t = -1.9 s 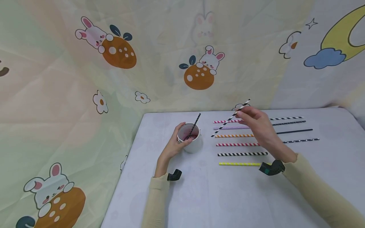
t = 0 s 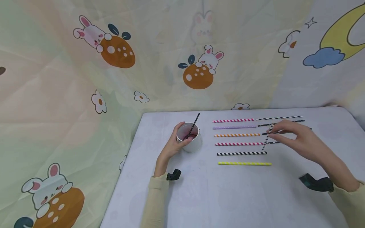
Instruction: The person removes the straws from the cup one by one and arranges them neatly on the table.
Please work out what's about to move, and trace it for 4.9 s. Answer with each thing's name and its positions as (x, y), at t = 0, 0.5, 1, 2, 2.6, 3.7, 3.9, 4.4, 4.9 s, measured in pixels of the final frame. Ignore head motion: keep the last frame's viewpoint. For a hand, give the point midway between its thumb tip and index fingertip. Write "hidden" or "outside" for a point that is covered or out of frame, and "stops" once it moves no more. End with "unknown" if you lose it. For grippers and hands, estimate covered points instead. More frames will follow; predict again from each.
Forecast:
black and white striped straw: (267, 137) (277, 145) (281, 144) (298, 152) stops
right hand: (273, 137) (277, 145) (281, 150) (287, 155) (286, 155) (286, 156) (286, 155) (282, 151) (273, 140)

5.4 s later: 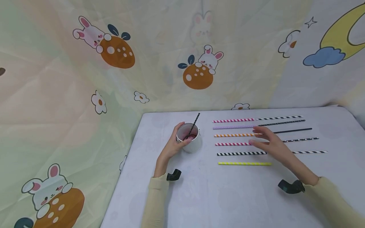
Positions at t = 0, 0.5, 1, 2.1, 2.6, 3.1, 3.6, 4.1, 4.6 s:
right hand: (254, 135) (238, 133) (223, 128) (199, 124) (196, 124) (195, 124) (195, 123) (198, 119) (203, 115)

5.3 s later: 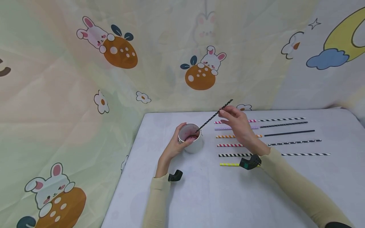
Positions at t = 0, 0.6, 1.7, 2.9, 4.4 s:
black straw with small white dots: (214, 115) (227, 116) (257, 125) (297, 154) (306, 165)
right hand: (222, 111) (236, 111) (265, 123) (290, 156) (295, 168)

